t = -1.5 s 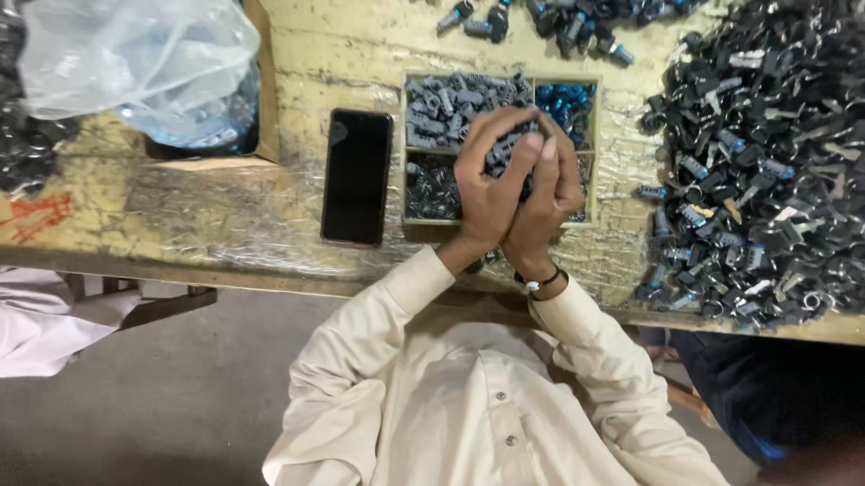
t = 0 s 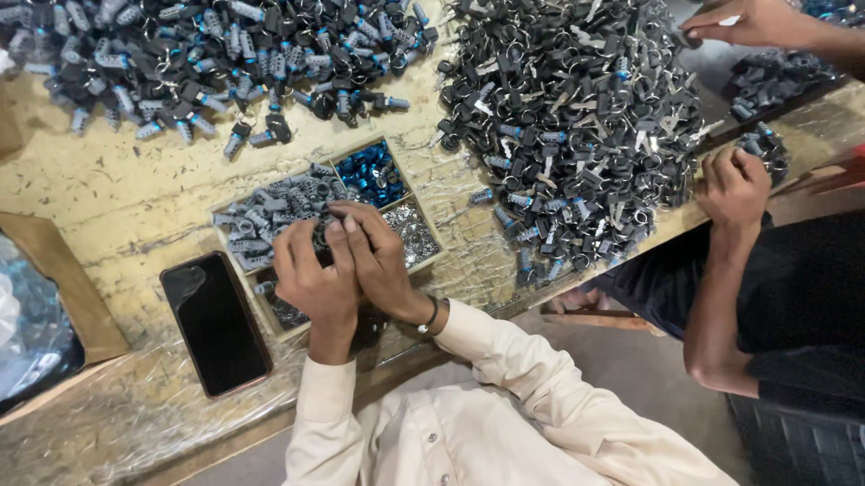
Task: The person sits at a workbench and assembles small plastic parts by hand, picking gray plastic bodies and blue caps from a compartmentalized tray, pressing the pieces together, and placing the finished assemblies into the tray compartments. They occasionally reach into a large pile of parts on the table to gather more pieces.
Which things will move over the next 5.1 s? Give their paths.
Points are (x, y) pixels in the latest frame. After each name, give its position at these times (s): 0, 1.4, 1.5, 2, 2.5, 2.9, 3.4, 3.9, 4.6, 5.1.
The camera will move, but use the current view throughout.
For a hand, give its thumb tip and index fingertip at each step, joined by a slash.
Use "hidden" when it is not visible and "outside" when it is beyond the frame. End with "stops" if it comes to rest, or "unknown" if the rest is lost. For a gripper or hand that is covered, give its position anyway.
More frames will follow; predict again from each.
handful of gray plastic lock bodies: (324, 238) (322, 235) (320, 236) (314, 233) (318, 228) (325, 230) (326, 240) (339, 257) stops
left hand: (332, 221)/(315, 220) (319, 213)/(303, 217) (316, 214)/(303, 219) (306, 226)/(281, 204) (318, 205)/(296, 185) (310, 207)/(292, 185) (280, 210)/(278, 192) (219, 279)/(268, 221) (255, 322)/(248, 318) (334, 373)/(315, 367)
right hand: (350, 220)/(336, 206) (338, 232)/(329, 204) (336, 234)/(328, 206) (338, 229)/(323, 203) (338, 225)/(325, 195) (338, 230)/(328, 199) (341, 230)/(331, 199) (399, 208)/(375, 190) (427, 231)/(423, 205) (441, 294)/(436, 266)

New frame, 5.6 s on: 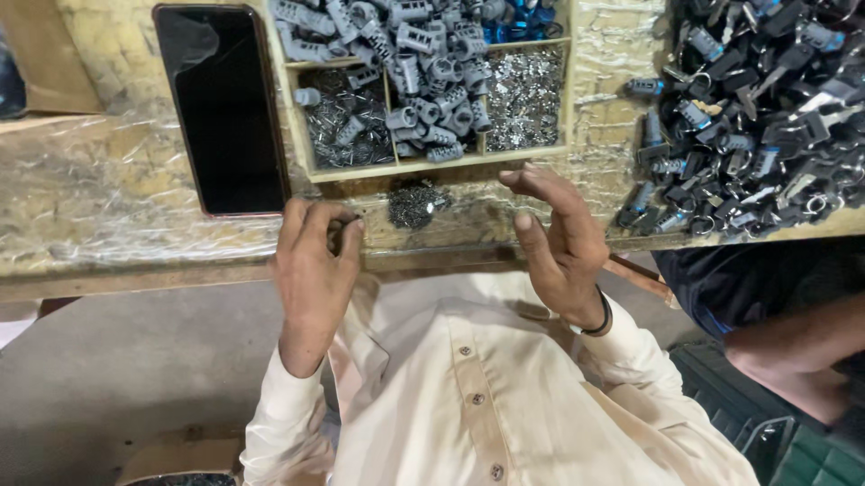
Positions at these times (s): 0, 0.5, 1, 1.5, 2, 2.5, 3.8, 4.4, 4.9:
gray plastic lock body: (491, 1) (491, 1) (491, 1) (491, 1) (491, 1) (519, 13) (480, 289) (476, 316) hidden
left hand: (357, 224)/(345, 219) (349, 234)/(339, 231) (425, 280)/(428, 269) (451, 260)/(453, 254) (436, 264)/(443, 265) (428, 263)/(433, 263) (456, 290)/(453, 290) (456, 317)/(446, 311) (489, 331)/(474, 286)
right hand: (520, 213)/(528, 176) (501, 235)/(506, 198) (440, 292)/(442, 265) (463, 273)/(466, 254) (535, 68)/(541, 28) (520, 32)/outside (485, 299)/(483, 272) (486, 330)/(481, 294) (483, 306)/(483, 270)

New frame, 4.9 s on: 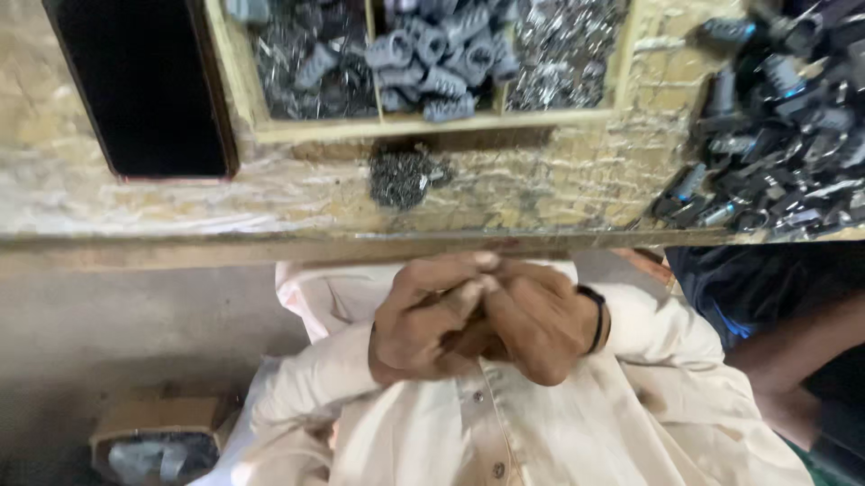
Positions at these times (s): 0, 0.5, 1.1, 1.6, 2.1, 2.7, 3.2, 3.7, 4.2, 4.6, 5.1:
gray plastic lock body: hidden hidden (460, 250) (473, 267) (462, 303) (453, 287) (476, 246) (477, 223) (470, 203) (447, 214) (408, 209)
shiny blue cap: hidden hidden (504, 253) (481, 264) (463, 301) (456, 281) (480, 240) (485, 221) (478, 200) (453, 210) (416, 205)
black key with lock cylinder: hidden hidden hidden hidden hidden hidden hidden (829, 51) (578, 130) (546, 170) (577, 176)
left hand: (492, 336)/(476, 279) (467, 275)/(462, 271) (458, 263)/(443, 267) (457, 265)/(446, 260) (461, 301)/(448, 265) (459, 293)/(463, 271) (481, 249)/(483, 229) (492, 232)/(491, 207) (488, 209)/(487, 188) (456, 211)/(456, 190) (436, 192)/(436, 160)

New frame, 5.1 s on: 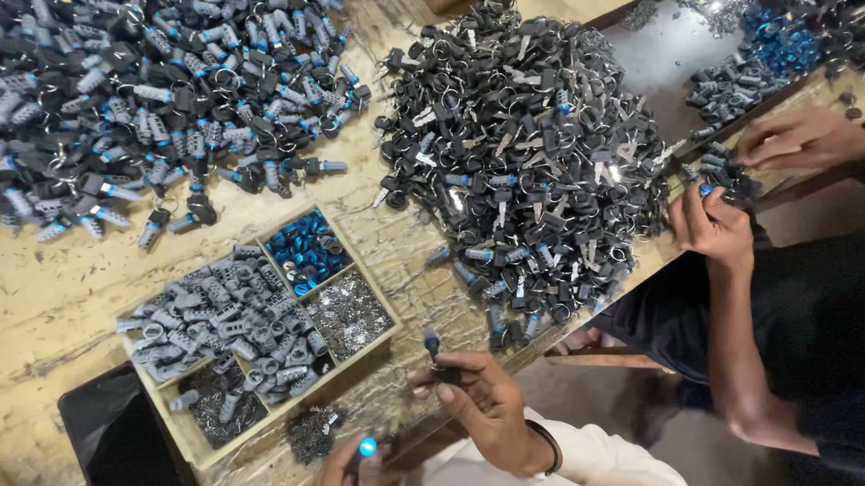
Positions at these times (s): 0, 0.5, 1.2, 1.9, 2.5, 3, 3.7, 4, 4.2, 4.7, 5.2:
gray plastic lock body: (364, 454) (363, 458) (383, 453) (388, 435) (394, 426) (396, 444) hidden hidden hidden hidden hidden
shiny blue cap: (368, 447) (366, 451) (387, 448) (390, 431) (398, 420) (400, 438) hidden hidden hidden hidden hidden
black key with lock cylinder: (438, 360) (421, 371) (396, 393) (400, 383) (411, 375) (424, 390) hidden hidden hidden hidden hidden
left hand: (378, 427)/(368, 403) (382, 442)/(367, 412) (391, 451)/(384, 426) (390, 435)/(386, 416) (406, 426)/(388, 414) (406, 447)/(392, 432) (423, 484)/(377, 441) (416, 468)/(387, 436) (409, 476)/(382, 447) (416, 480)/(392, 461) (419, 475)/(398, 459)
right hand: (447, 392)/(441, 360) (434, 408)/(426, 375) (413, 431)/(403, 397) (415, 410)/(407, 382) (422, 394)/(414, 367) (439, 424)/(436, 402) (429, 160)/(436, 152) (424, 291)/(398, 282) (419, 321)/(397, 315) (404, 324)/(391, 318) (423, 312)/(401, 311)

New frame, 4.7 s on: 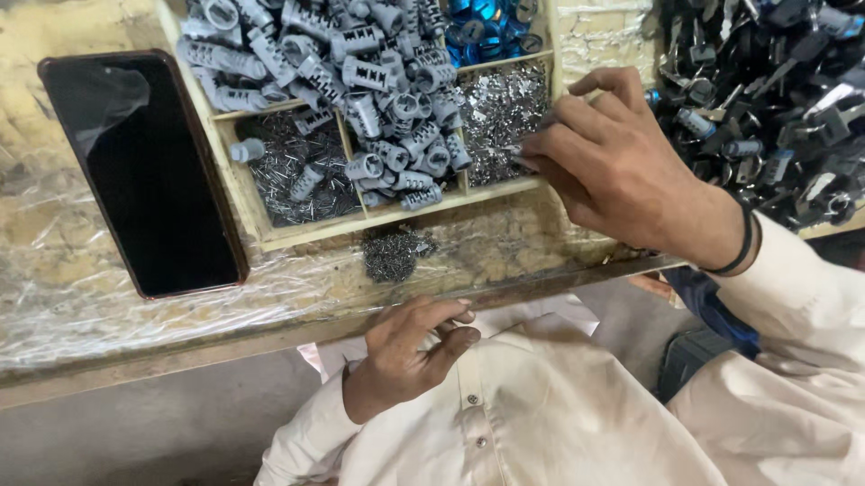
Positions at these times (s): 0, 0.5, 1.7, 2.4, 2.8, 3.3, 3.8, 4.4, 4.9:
tiny silver metal plate: hidden (541, 152) (470, 383) (438, 395) (458, 353) (474, 352) (483, 331) (479, 324) hidden
left hand: (476, 330)/(460, 306) (484, 329)/(467, 307) (467, 384)/(469, 381) (431, 388)/(444, 387) (451, 355)/(450, 345) (462, 352)/(459, 347) (472, 339)/(473, 330) (472, 343)/(472, 333) (456, 289)/(451, 282)
right hand: (539, 167)/(533, 152) (579, 164)/(564, 152) (514, 361)/(508, 325) (539, 274)/(548, 259) (526, 265)/(524, 252) (528, 324)/(525, 314) (501, 330)/(497, 321) (493, 332)/(484, 322) (377, 197)/(353, 178)

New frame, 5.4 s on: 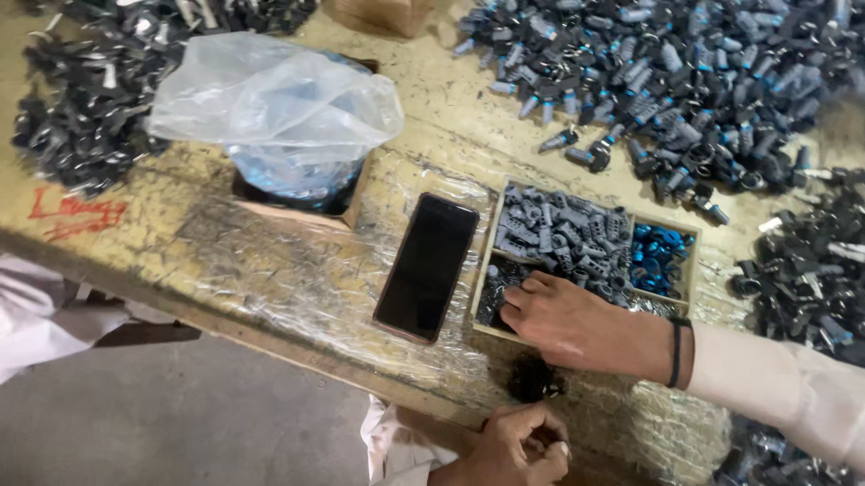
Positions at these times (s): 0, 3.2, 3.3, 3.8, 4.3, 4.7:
tiny silver metal plate: hidden hidden hidden (555, 479) (561, 478) outside
gray plastic lock body: hidden hidden hidden hidden (579, 360) outside
right hand: (547, 344)/(527, 322) (564, 369)/(561, 376) (595, 430)/(595, 434) (643, 464)/(660, 444) (568, 377)/(567, 349) outside

